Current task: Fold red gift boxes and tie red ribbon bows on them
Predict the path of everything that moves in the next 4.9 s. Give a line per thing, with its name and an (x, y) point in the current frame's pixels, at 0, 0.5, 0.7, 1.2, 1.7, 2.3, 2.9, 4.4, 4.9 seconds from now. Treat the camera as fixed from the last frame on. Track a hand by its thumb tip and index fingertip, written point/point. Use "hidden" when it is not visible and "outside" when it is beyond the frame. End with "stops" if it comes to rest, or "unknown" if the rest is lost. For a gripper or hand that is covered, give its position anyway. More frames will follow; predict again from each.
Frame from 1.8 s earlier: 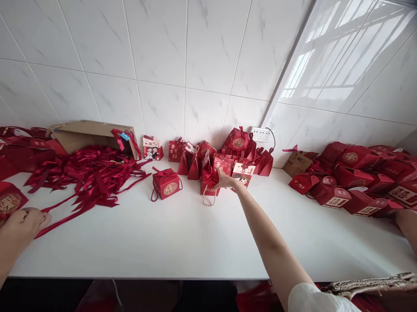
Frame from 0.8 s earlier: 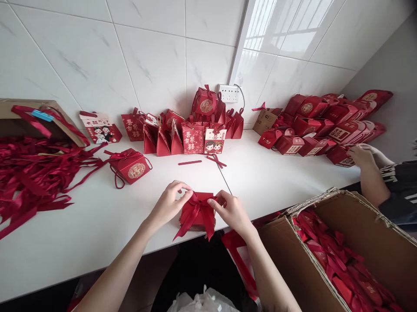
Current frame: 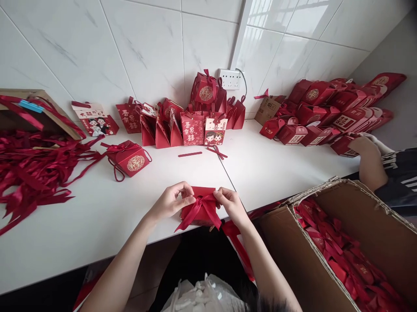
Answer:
red gift box with gold rope handle: (200, 207) (199, 207) (199, 207) (201, 207) (217, 205) (283, 203) (357, 244) hidden hidden
left hand: (196, 197)/(191, 198) (190, 195)/(191, 197) (189, 192)/(189, 193) (192, 191)/(186, 196) (220, 227)/(226, 232) (238, 206)/(238, 198) (225, 205)/(244, 199) (235, 223)/(244, 206) (129, 168)/(102, 165)
right hand: (214, 190)/(220, 203) (213, 192)/(220, 204) (213, 193)/(219, 206) (203, 234)/(212, 183) (214, 227)/(254, 191) (319, 219)/(297, 200) (358, 258)/(393, 246) unknown

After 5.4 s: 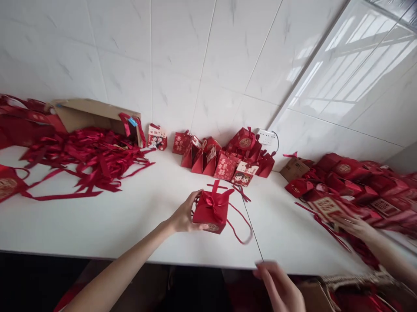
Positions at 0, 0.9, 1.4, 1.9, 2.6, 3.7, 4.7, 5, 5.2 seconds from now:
red gift box with red cord handle: (211, 211) (216, 226) (216, 232) (215, 238) (216, 240) (232, 233) outside outside outside
left hand: (206, 225)/(203, 192) (213, 227)/(214, 214) (210, 219)/(211, 219) (218, 214)/(218, 212) (213, 218)/(205, 229) (233, 229)/(229, 237) (254, 257)/(268, 245) stops

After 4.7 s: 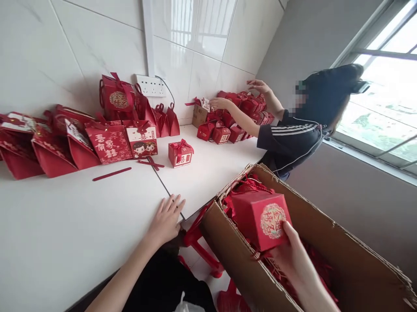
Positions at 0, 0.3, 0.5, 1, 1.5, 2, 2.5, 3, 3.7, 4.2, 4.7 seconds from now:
red gift box with red cord handle: (262, 220) (285, 220) (273, 210) (265, 209) stops
small red gift box with cream label: (180, 153) (180, 153) (180, 153) (180, 153) (180, 153) (180, 153) (180, 153) (180, 153) (110, 236) (102, 252) (110, 251)
left hand: (176, 222)/(186, 203) (176, 221)/(186, 202) (174, 223)/(186, 203) (176, 227)/(186, 205) (181, 221)/(186, 204) (179, 225)/(186, 205) (173, 232)/(186, 206) (176, 231)/(186, 206) (57, 264)/(72, 252) (64, 259)/(55, 279) (68, 253)/(67, 256)
right hand: (281, 222)/(273, 217) (283, 223)/(294, 217) (271, 209)/(278, 207) (267, 196)/(270, 199) (259, 182)/(258, 183) (249, 177)/(248, 177) (244, 180)/(244, 184) (192, 160)/(196, 156) (87, 264)/(111, 207) (94, 222)/(107, 224) (119, 231)/(133, 224)

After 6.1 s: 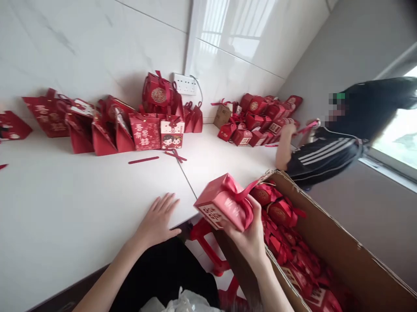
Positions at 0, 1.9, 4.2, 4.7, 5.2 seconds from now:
red floral triangular gift bag: hidden hidden (193, 96) (137, 178) (153, 191)
left hand: (176, 225)/(179, 200) (167, 221)/(179, 200) unknown
right hand: (229, 217)/(241, 196) (299, 205)/(300, 200) (201, 106)/(203, 105) (150, 153)/(147, 156) (137, 166)/(140, 172)

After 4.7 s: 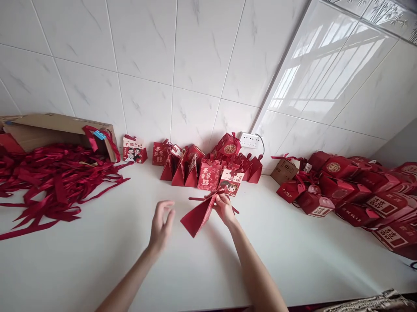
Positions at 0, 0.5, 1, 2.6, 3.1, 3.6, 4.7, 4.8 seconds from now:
red floral triangular gift bag: (198, 216) (210, 238) (206, 225) (211, 211) (232, 182) (227, 175) (160, 155) (161, 155)
left hand: (176, 210)/(176, 205) (207, 222)/(207, 206) (201, 216)/(197, 218) (208, 180)/(211, 171) (235, 204)/(217, 165) (225, 198)/(207, 161) (176, 211)/(181, 210) (175, 211)/(180, 211)
right hand: (215, 195)/(210, 196) (204, 206)/(203, 211) (220, 204)/(216, 208) (218, 181)/(221, 182) (252, 172)/(236, 167) unknown

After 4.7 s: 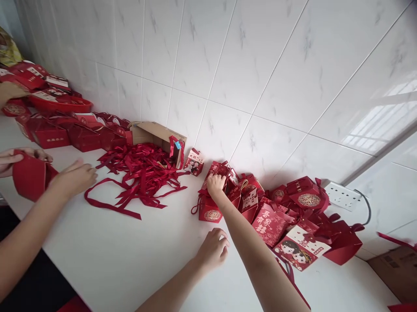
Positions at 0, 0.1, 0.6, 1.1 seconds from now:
right hand: (208, 180)/(209, 177) (208, 181)/(211, 177) (352, 202)/(350, 198) (341, 219)/(343, 221)

